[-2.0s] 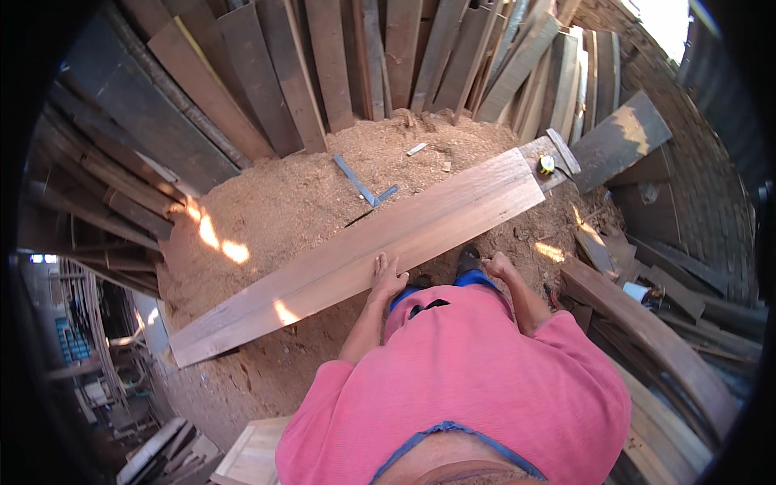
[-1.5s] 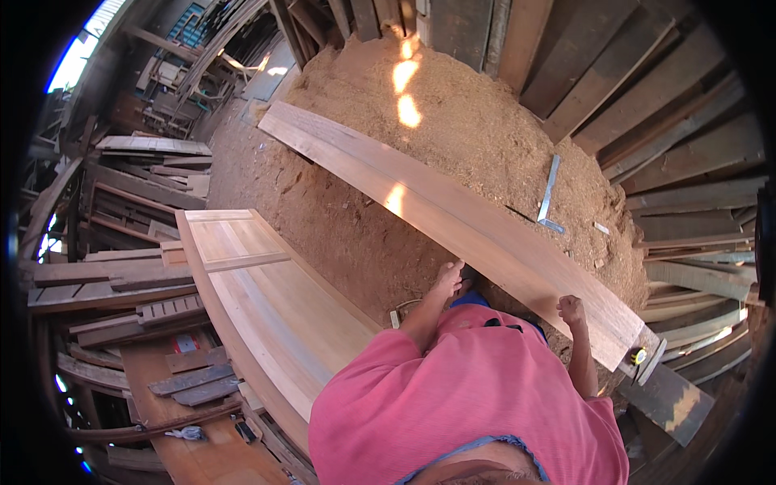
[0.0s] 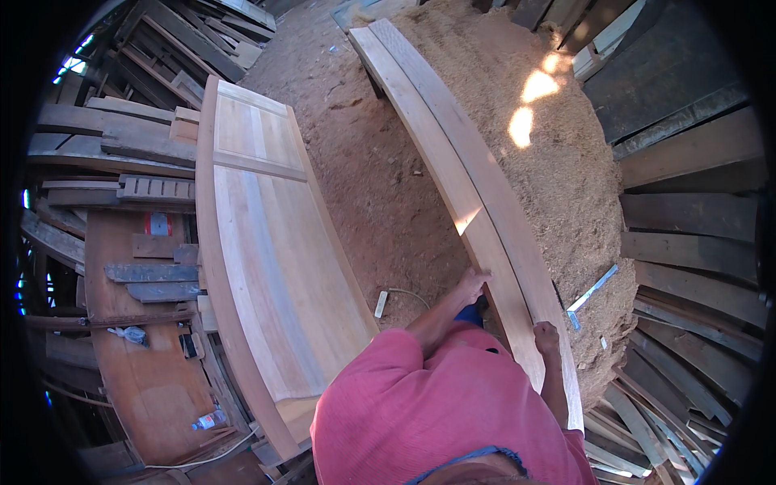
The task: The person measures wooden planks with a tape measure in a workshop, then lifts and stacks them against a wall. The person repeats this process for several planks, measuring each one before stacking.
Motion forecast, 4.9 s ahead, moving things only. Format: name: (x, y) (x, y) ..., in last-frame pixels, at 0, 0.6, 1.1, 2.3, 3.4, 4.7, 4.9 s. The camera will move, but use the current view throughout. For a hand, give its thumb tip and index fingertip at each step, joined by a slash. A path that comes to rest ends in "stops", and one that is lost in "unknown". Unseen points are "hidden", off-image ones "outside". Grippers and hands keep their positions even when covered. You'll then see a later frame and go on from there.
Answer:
long pale wooden plank with knots: (487, 252) (476, 246) (459, 237) (522, 276) outside outside outside
left hand: (493, 274)/(492, 269) (461, 242)/(472, 245) (439, 238)/(463, 238) (550, 270)/(552, 284) outside outside outside
right hand: (535, 325)/(537, 324) (509, 336)/(517, 331) (502, 377)/(516, 376) (495, 376)/(509, 379) (453, 464)/(454, 462) outside outside

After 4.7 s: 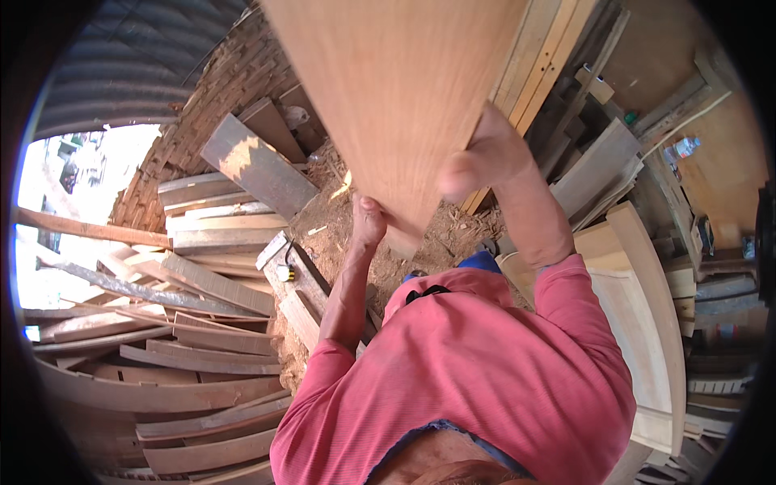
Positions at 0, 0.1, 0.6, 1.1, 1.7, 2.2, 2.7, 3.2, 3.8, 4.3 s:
long pale wooden plank with knots: (406, 97) (466, 82) (638, 96) (661, 126) (641, 31) outside (590, 20) (548, 81) stops
left hand: (362, 201)/(379, 179) (391, 165)/(414, 151) (549, 108)/(566, 121) (586, 104)/(595, 129) (540, 123)/(531, 127) (412, 235)/(405, 240) (429, 192)/(426, 198) (416, 222)/(412, 216) (427, 197)/(426, 202) (440, 286)/(434, 287)
right hand: (425, 188)/(370, 93) (503, 111)/(465, 14) (682, 128)/(683, 97) (690, 157)/(687, 135) (616, 54)/(629, 53) (591, 16)/(608, 18) (576, 21)/(594, 27) (488, 218)/(494, 222) (499, 196)/(503, 201) (497, 281)/(501, 282)

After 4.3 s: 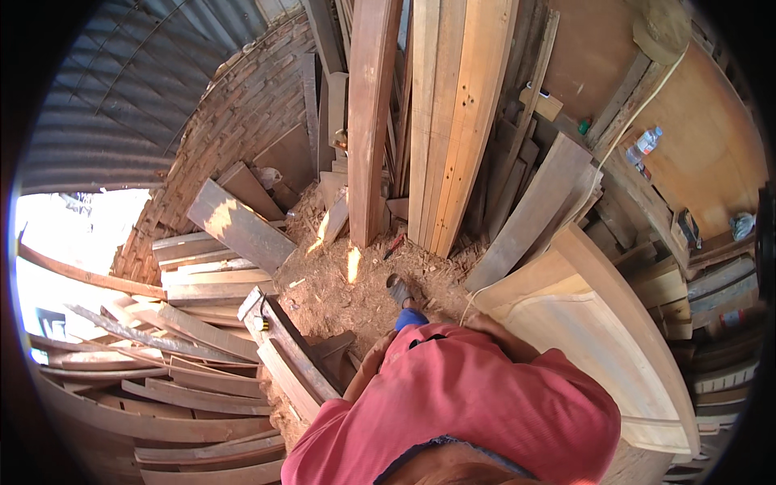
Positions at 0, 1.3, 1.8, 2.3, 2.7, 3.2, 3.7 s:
long reddish wooden plank: (291, 386) (291, 386) (291, 386) (291, 386) (393, 474) (397, 473) (387, 453)
left hand: (400, 333)/(397, 334) (407, 441)/(393, 436) (387, 460)/(398, 459) (394, 469)/(381, 472) (411, 470)/(384, 479) (410, 466)/(374, 472) (419, 466)/(383, 470)
right hand: (460, 324)/(466, 324) (436, 374)/(443, 372) outside outside/(389, 479) (396, 473)/(396, 466) (403, 466)/(403, 457) (404, 459)/(403, 449)

